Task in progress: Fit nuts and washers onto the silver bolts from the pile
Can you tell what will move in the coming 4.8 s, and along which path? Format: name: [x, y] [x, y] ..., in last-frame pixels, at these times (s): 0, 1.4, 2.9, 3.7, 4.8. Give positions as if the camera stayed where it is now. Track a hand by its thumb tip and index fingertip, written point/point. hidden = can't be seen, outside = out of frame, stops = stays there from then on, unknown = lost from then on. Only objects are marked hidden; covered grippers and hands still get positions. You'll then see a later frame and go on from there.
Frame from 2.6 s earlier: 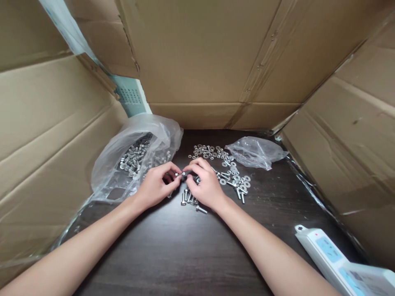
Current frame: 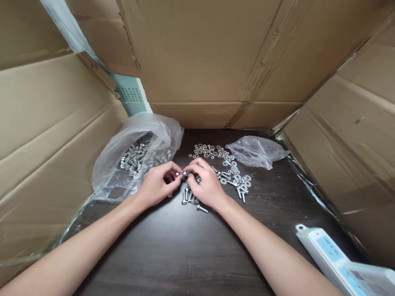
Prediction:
right hand: [190, 173]/[184, 174] [197, 168]/[210, 185] [190, 174]/[186, 174] [195, 174]/[186, 171] [195, 174]/[184, 171]

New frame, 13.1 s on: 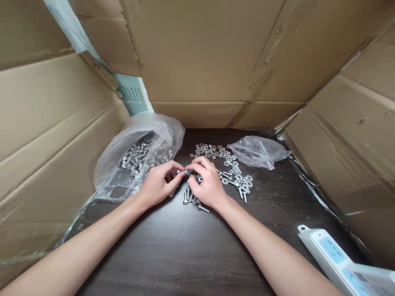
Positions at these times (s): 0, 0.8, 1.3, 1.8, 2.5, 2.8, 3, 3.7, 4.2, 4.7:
right hand: [191, 175]/[184, 172] [190, 170]/[188, 174] [192, 167]/[188, 175] [188, 174]/[189, 179] [192, 167]/[192, 178] [193, 172]/[195, 184] [194, 173]/[194, 178] [194, 176]/[188, 173] stops

